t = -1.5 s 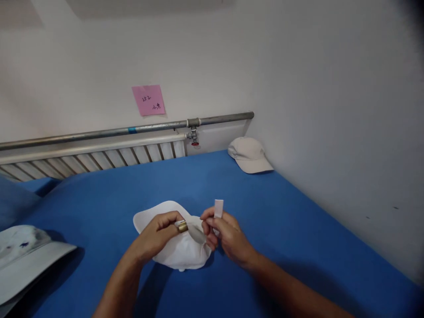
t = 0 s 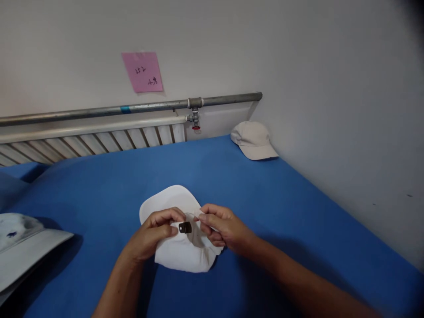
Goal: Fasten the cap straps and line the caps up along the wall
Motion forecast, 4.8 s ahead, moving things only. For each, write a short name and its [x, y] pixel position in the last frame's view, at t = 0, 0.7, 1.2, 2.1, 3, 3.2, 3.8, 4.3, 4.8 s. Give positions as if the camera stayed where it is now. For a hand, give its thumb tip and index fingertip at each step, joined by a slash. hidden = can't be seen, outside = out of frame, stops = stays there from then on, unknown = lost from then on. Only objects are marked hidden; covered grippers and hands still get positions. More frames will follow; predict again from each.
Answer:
left hand: [179, 230]/[183, 225] [183, 226]/[181, 226] [185, 227]/[184, 228] [190, 228]/[187, 234] [191, 232]/[185, 236] [193, 233]/[188, 235] [188, 224]/[187, 237] [192, 247]/[189, 246] [194, 242]/[188, 247]
right hand: [197, 216]/[199, 222] [194, 223]/[197, 230] [195, 228]/[200, 236] [194, 233]/[198, 241] [203, 243]/[198, 230] [201, 242]/[197, 232] [193, 243]/[194, 233] [195, 244]/[193, 245] [196, 242]/[200, 245]

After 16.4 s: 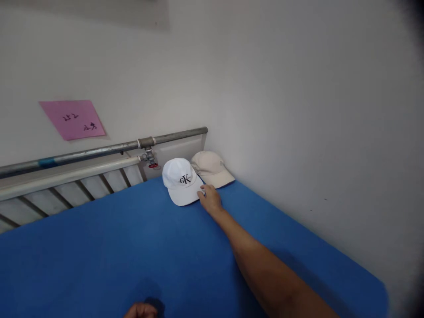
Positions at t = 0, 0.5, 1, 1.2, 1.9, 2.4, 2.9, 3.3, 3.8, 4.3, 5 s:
off-white cap with small dark emblem: hidden hidden hidden hidden hidden outside outside [141, 315] [138, 307] [136, 307] outside
right hand: [198, 192]/[196, 188] [182, 207]/[177, 206] [183, 213]/[176, 210] [169, 238]/[160, 239] [156, 268]/[151, 268] [160, 263]/[155, 252] [163, 284]/[150, 274] [177, 278]/[164, 260] outside [170, 303]/[159, 316] outside

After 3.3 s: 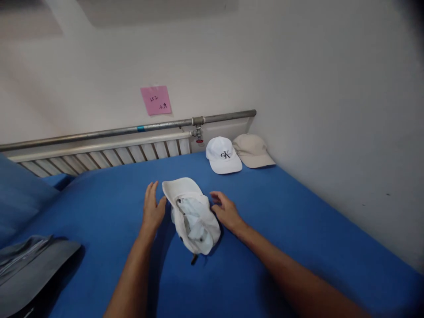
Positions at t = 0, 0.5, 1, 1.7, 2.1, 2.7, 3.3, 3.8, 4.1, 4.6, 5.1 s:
off-white cap with small dark emblem: [192, 216] [190, 213] [189, 214] [188, 219] [185, 223] stops
left hand: [166, 195]/[163, 183] [184, 235]/[191, 226] [188, 229]/[194, 231] [179, 224]/[183, 221] [173, 228]/[176, 219] [177, 225]/[176, 221] [178, 223]/[178, 222] stops
right hand: [214, 208]/[207, 197] [207, 221]/[201, 224] [208, 218]/[201, 222] [197, 217]/[197, 219] [195, 220]/[197, 219] [191, 224]/[191, 225] [190, 228]/[188, 228] [187, 227]/[188, 228] [186, 228]/[188, 229] [187, 228]/[186, 230] [189, 228]/[190, 231]

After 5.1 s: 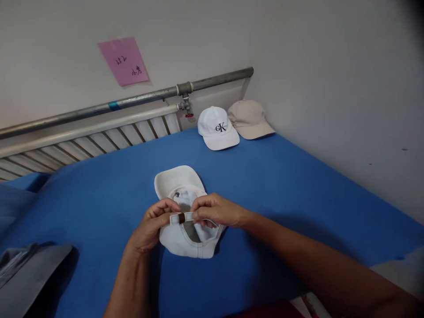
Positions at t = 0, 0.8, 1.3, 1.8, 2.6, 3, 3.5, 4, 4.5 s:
off-white cap with small dark emblem: [186, 213] [186, 214] [186, 214] [185, 214] [182, 217] [182, 216] [183, 215] [182, 215] [179, 217]
left hand: [179, 213]/[178, 211] [182, 217]/[180, 214] [183, 218]/[181, 213] [176, 212]/[182, 209] [179, 221]/[177, 209] [179, 222]/[177, 212] [173, 223]/[177, 217] [180, 228]/[183, 228] [172, 216]/[179, 206]
right hand: [190, 217]/[191, 220] [193, 220]/[192, 222] [189, 218]/[189, 216] [192, 212]/[193, 203] [186, 219]/[186, 211] [184, 222]/[195, 224] [190, 214]/[186, 211] [188, 223]/[189, 224] [188, 221]/[187, 222]

